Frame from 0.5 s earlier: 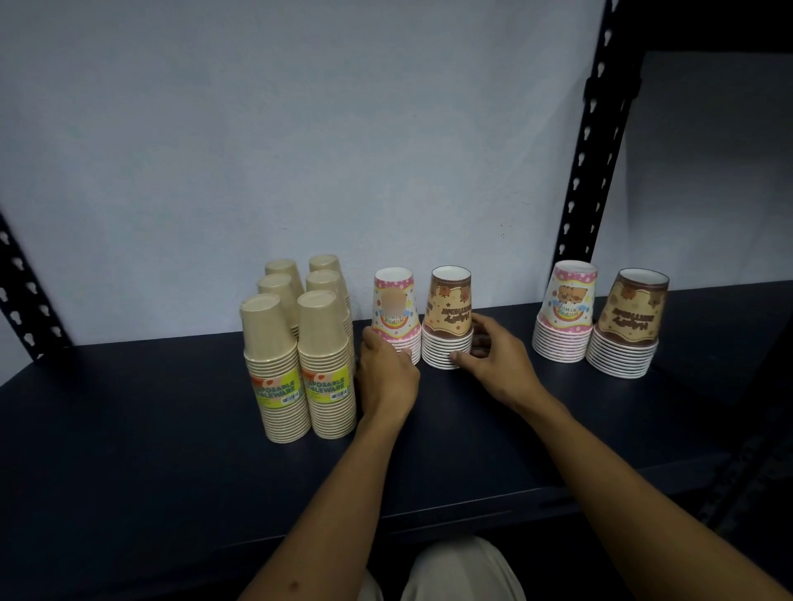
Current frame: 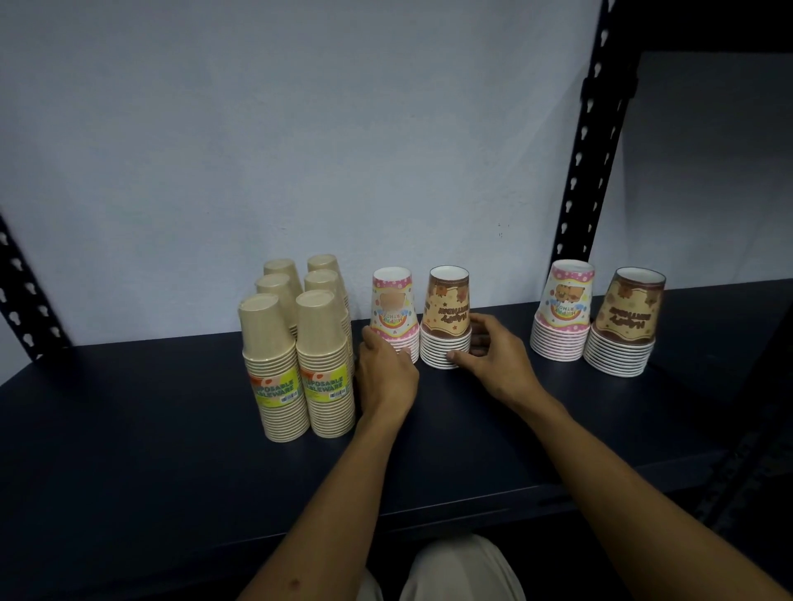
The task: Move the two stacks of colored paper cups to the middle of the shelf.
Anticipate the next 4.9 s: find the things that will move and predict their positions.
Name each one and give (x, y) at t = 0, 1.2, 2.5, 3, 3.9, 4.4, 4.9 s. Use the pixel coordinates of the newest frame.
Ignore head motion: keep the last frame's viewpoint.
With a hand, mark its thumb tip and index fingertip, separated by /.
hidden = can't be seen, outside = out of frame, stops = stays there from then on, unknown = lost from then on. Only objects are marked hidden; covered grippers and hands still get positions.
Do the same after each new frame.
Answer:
pink patterned paper cup stack: (564, 311) (564, 311) (564, 311) (557, 306) (549, 323) (515, 353) (425, 355)
brown birthday paper cup stack: (626, 322) (626, 322) (626, 322) (615, 314) (615, 332) (587, 360) (491, 359)
left hand: (402, 353)/(366, 326) (409, 372)/(362, 338) (550, 356)/(517, 318) (555, 343)/(537, 304) (550, 362)/(526, 327) (519, 397)/(491, 357) (437, 397)/(400, 359)
right hand: (447, 354)/(463, 314) (457, 358)/(480, 326) (595, 377)/(665, 333) (592, 344)/(627, 314) (594, 367)/(631, 333) (565, 399)/(600, 356) (478, 400)/(501, 349)

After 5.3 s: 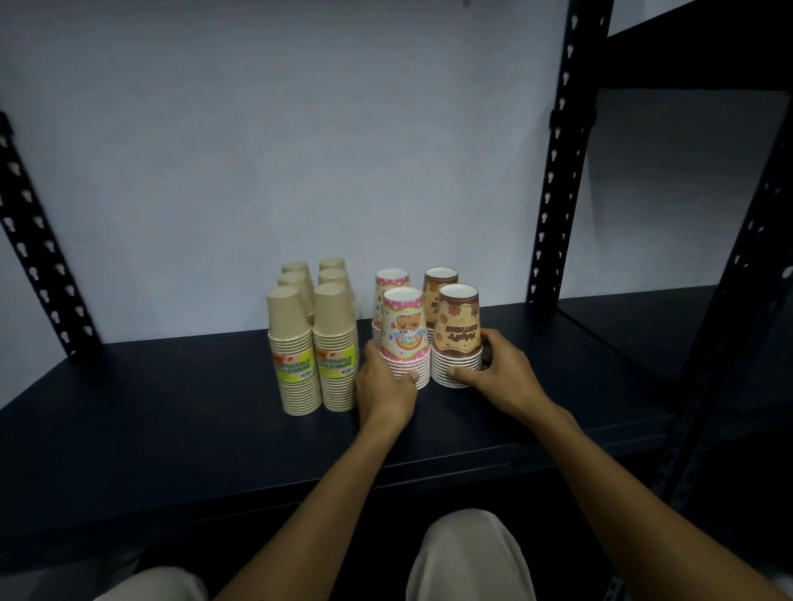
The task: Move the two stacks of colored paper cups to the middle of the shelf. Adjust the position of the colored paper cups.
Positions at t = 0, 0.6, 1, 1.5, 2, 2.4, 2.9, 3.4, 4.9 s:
brown birthday paper cup stack: (457, 336) (450, 334) (450, 334) (450, 334) (450, 336) (444, 346) (444, 346) (444, 346) (441, 334)
left hand: (412, 372)/(380, 342) (406, 369)/(378, 341) (403, 369)/(370, 338) (409, 369)/(370, 331) (387, 388)/(383, 364) (249, 418)/(260, 408) (273, 371)/(268, 372) stops
right hand: (447, 370)/(467, 331) (446, 373)/(461, 327) (450, 372)/(463, 327) (450, 372)/(463, 328) (451, 375)/(463, 333) (453, 340)/(489, 305) (387, 301)/(389, 285) (387, 307)/(393, 295) (439, 268)/(446, 268)

